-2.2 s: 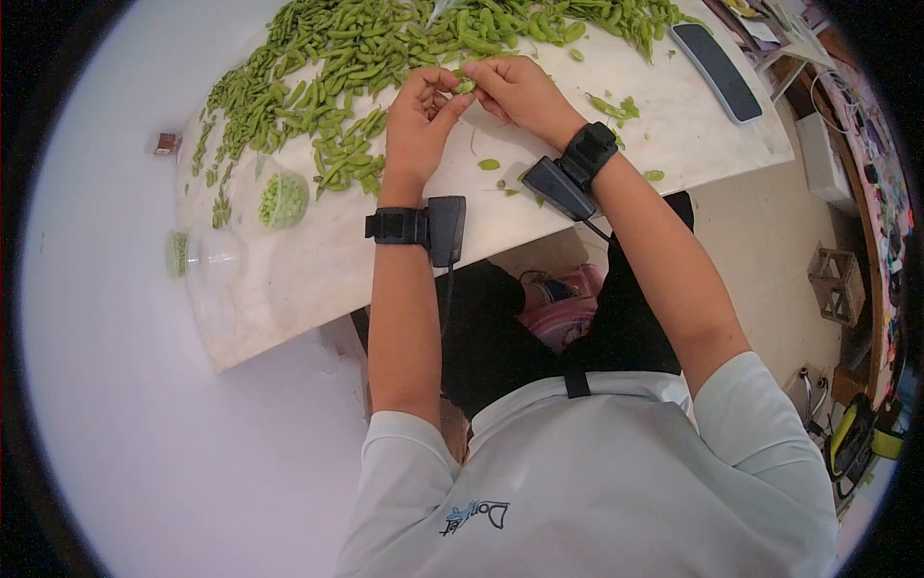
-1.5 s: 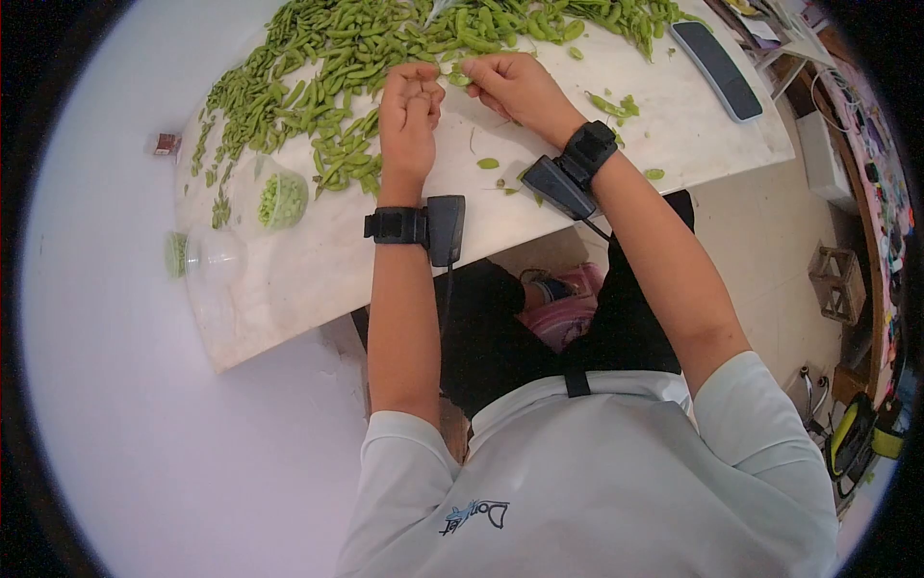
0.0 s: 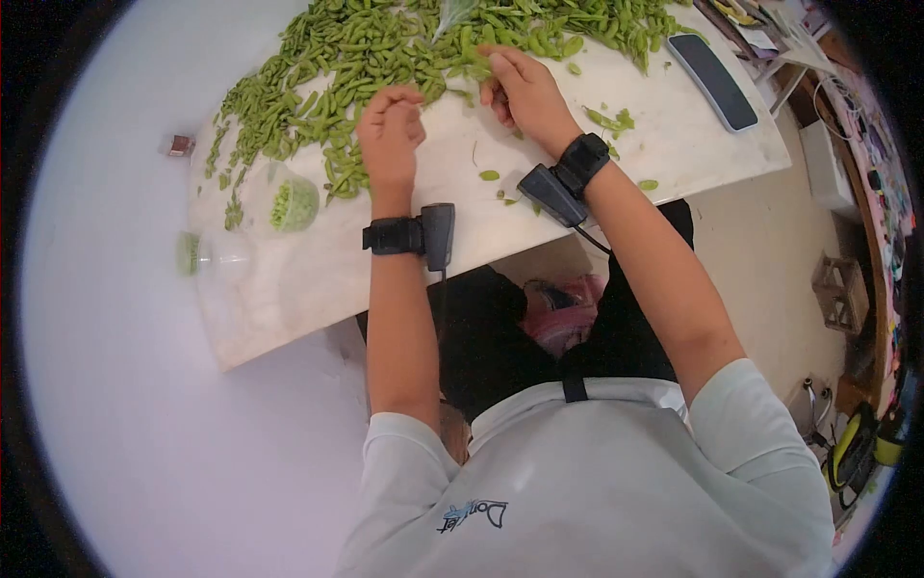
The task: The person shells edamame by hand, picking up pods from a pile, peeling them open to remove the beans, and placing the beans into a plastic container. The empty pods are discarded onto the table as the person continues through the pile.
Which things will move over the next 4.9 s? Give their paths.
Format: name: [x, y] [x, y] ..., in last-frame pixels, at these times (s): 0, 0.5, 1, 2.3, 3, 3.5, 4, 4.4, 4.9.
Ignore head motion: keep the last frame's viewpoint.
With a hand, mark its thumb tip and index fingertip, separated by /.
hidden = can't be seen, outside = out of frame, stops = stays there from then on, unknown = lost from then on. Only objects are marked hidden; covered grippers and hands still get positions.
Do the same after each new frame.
green edamame pod: hidden hidden hidden [448, 97] [454, 103] [465, 99] [401, 89] [444, 90] [451, 104]
left hand: [407, 101]/[413, 98] [256, 183]/[247, 202] [359, 144]/[360, 130] [455, 99]/[452, 87] [437, 94]/[447, 94] [461, 101]/[464, 86] [385, 87]/[392, 78] [432, 91]/[436, 81] [438, 91]/[446, 85]
right hand: [490, 65]/[480, 68] [489, 63]/[484, 60] [489, 69]/[480, 74] [463, 90]/[475, 120] [457, 105]/[465, 122] [465, 86]/[480, 116] [464, 86]/[465, 91] [456, 101]/[457, 111] [452, 111]/[463, 128]

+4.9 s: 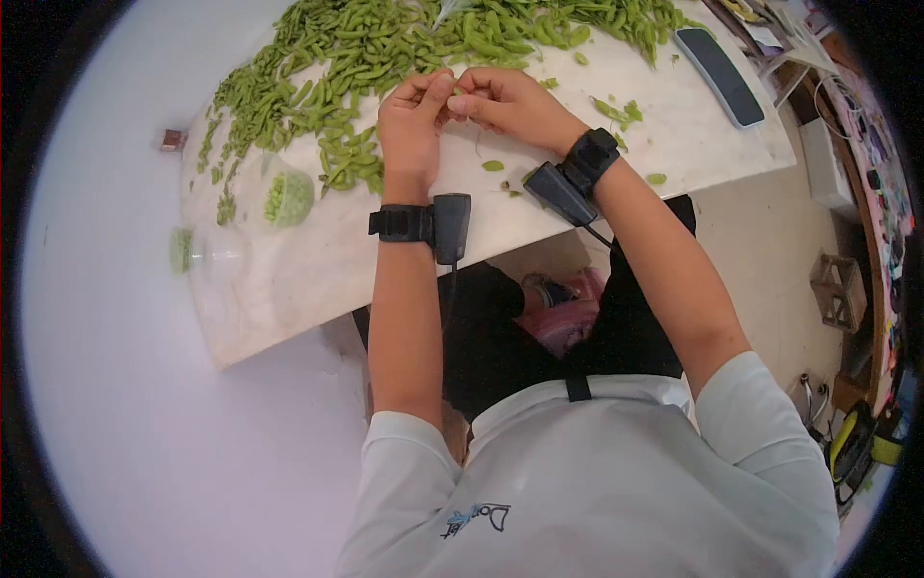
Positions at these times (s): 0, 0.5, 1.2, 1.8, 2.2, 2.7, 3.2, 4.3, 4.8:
green edamame pod: [455, 91] [457, 85] [462, 83] [457, 79] [465, 80] [466, 72] [464, 70] [450, 80] [461, 77]
left hand: [441, 77]/[449, 72] [447, 80]/[456, 84] [449, 78]/[458, 76] [446, 76]/[450, 76] [454, 80]/[455, 77] [454, 78]/[453, 83] [460, 82]/[463, 76] [433, 74]/[445, 73] [453, 81]/[456, 71]
right hand: [456, 98]/[467, 116] [458, 94]/[463, 119] [464, 91]/[468, 107] [463, 86]/[465, 84] [464, 91]/[470, 83] [470, 83]/[475, 75] [474, 82]/[479, 73] [466, 88]/[463, 81] [470, 83]/[471, 78]

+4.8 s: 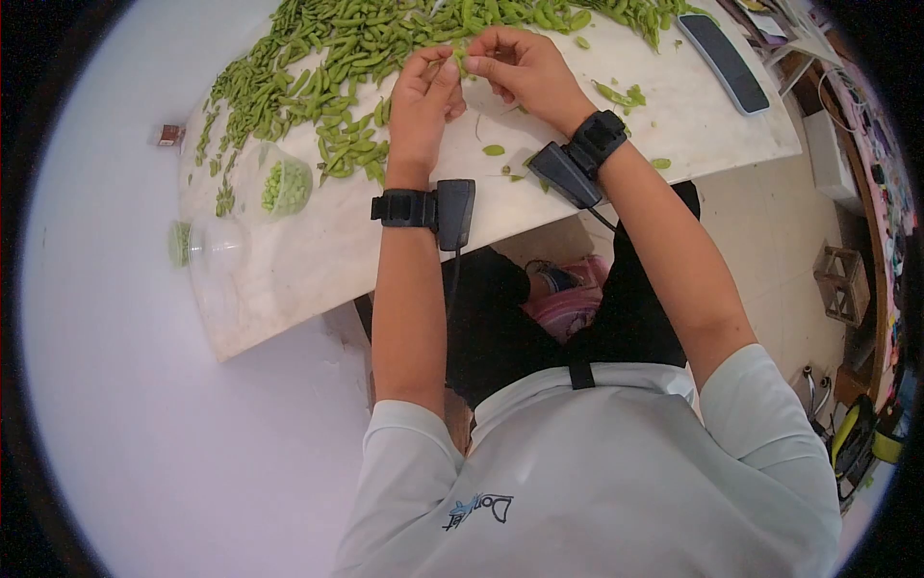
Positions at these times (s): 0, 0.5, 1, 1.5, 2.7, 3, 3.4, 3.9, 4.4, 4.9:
green edamame pod: [459, 61] [460, 71] [458, 74] [503, 29] hidden hidden hidden hidden hidden hidden
green edamame pod: hidden hidden hidden hidden hidden hidden hidden [435, 69] [446, 64] [463, 74]
left hand: [452, 65]/[454, 54] [449, 67]/[457, 62] [446, 67]/[455, 71] [331, 81]/[343, 96] [341, 111]/[339, 102] [353, 99]/[340, 94] [339, 89]/[332, 90] [423, 72]/[418, 65] [456, 66]/[454, 53] [454, 78]/[457, 68]
right hand: [469, 66]/[469, 62] [464, 72]/[467, 74] [463, 74]/[463, 75] [487, 41]/[487, 28] [483, 50]/[477, 53] [484, 49]/[482, 58] [478, 51]/[479, 59] [460, 72]/[461, 72] [468, 62]/[479, 78] [466, 71]/[472, 79]

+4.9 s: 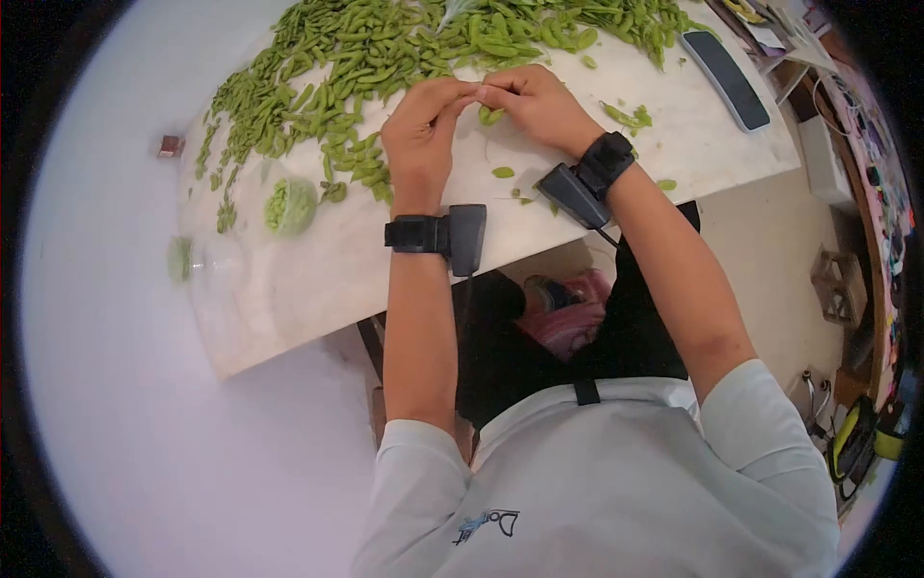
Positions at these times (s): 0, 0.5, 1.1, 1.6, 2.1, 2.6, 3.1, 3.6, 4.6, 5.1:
green edamame pod: [475, 95] [468, 100] [466, 97] [476, 93] [476, 87] [476, 81] [467, 78] [483, 81] [467, 84] [466, 83]
left hand: [466, 100]/[470, 89] [460, 106]/[459, 91] [469, 104]/[465, 93] [471, 103]/[470, 92] [493, 101]/[502, 90] [480, 91]/[483, 79] [474, 86]/[474, 77] [488, 94]/[484, 66] [472, 91]/[473, 58] [477, 92]/[478, 59]
right hand: [477, 92]/[482, 99] [473, 100]/[485, 109] [478, 93]/[478, 108] [483, 91]/[491, 104] [487, 89]/[487, 97] [492, 70]/[506, 92] [493, 76]/[499, 96] [509, 66]/[496, 85] [484, 90]/[477, 102] [490, 83]/[477, 92]

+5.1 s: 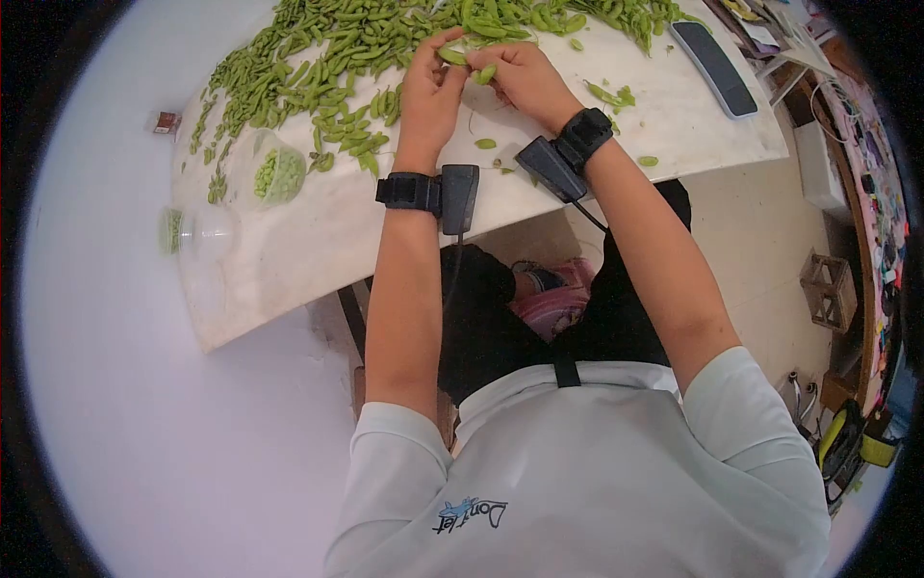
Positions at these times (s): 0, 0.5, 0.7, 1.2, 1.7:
left hand: [463, 66]/[465, 36] [451, 70]/[466, 44] [451, 69]/[472, 49] [464, 63]/[475, 41] [455, 71]/[474, 56]

